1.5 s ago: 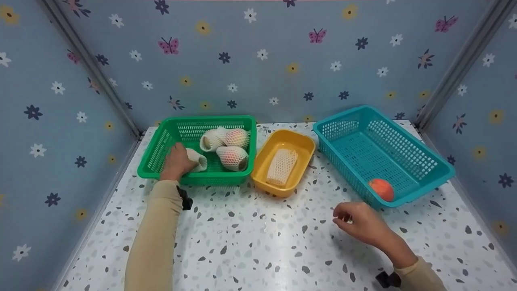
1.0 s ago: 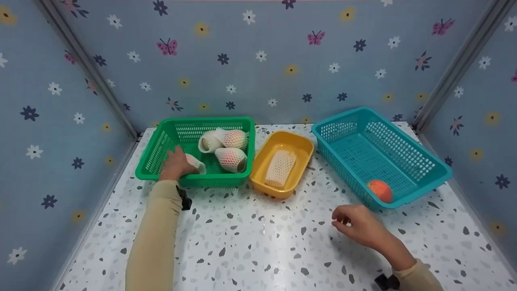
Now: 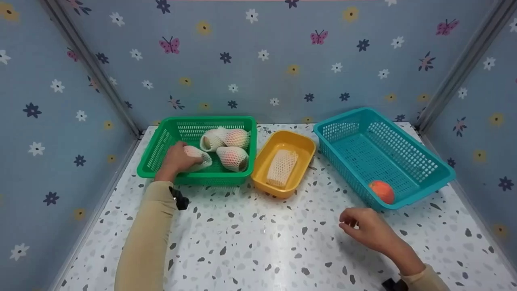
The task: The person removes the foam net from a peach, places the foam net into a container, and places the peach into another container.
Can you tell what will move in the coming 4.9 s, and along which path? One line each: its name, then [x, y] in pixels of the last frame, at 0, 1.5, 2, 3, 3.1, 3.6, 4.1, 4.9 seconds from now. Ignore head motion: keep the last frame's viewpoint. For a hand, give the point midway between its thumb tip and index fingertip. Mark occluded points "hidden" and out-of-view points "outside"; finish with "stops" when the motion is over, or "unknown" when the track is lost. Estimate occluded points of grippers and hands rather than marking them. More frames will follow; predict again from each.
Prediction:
yellow-pink peach: [194, 157] [224, 156] [234, 170] [259, 196] [259, 196] [267, 198] [273, 204] [276, 206]
white foam net: [198, 158] [229, 159] [237, 172] [261, 199] [261, 199] [268, 202] [275, 207] [277, 210]
left hand: [189, 148] [225, 150] [236, 163] [254, 180] [255, 180] [263, 187] [271, 199] [273, 203]
right hand: [333, 222] [342, 223] [343, 225] unknown

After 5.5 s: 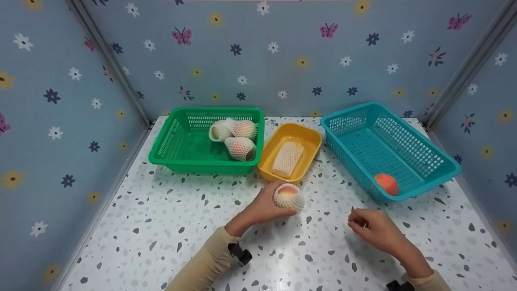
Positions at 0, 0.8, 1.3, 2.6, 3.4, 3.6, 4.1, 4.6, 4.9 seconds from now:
yellow-pink peach: [288, 196] [293, 201] [295, 201] stops
left hand: [287, 193] [291, 197] [293, 196] [297, 190] [296, 184] [297, 188] [292, 188] [267, 174] [261, 173]

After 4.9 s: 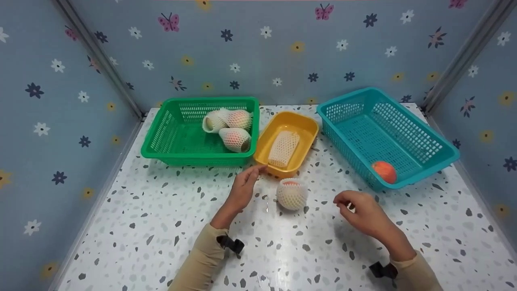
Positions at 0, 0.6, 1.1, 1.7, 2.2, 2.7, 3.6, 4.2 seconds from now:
yellow-pink peach: [292, 196] [292, 196] [292, 196] [290, 196] [300, 186] [303, 183] [303, 189] [306, 192]
white foam net: [292, 194] [292, 194] [288, 195] [290, 194] [300, 183] [302, 181] [303, 186] [305, 186]
right hand: [331, 201] [304, 184] [279, 180] [285, 178] [294, 166] stops

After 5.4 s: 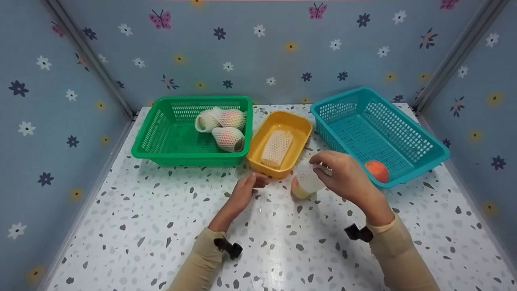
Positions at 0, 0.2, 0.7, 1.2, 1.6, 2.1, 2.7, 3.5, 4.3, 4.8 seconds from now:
white foam net: [309, 178] [310, 178] [302, 161] [297, 135] [289, 124] [283, 121] [284, 123] [282, 141] stops
right hand: [307, 163] [311, 164] [308, 155] [302, 132] [291, 125] [283, 124] [281, 128] [271, 148] [269, 150] [269, 153]

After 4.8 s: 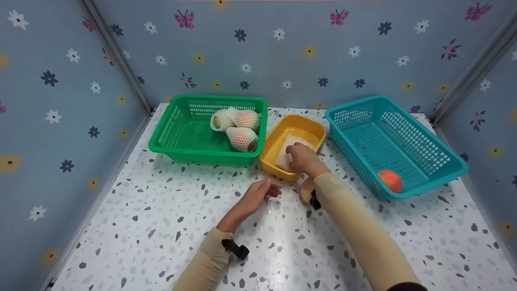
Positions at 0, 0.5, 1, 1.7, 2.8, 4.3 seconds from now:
left hand: [269, 180] [272, 182] [273, 182] [271, 184] [271, 187] [271, 192]
right hand: [282, 155] [282, 156] [281, 157] [282, 156] [302, 159] [300, 189]

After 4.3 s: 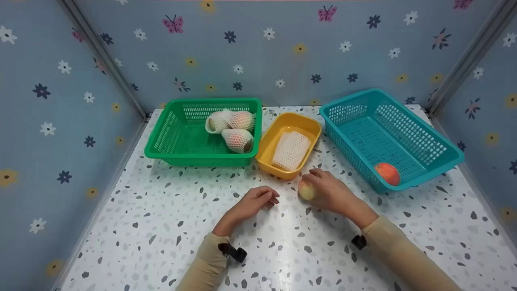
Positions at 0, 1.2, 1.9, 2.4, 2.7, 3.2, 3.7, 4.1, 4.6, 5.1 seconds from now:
yellow-pink peach: [308, 189] [350, 155] [382, 140] [376, 143] [374, 146] [371, 149] [369, 152] stops
right hand: [298, 187] [341, 154] [374, 136] [367, 138] [365, 141] [362, 144] [359, 147] [361, 147] [362, 148] [366, 144]

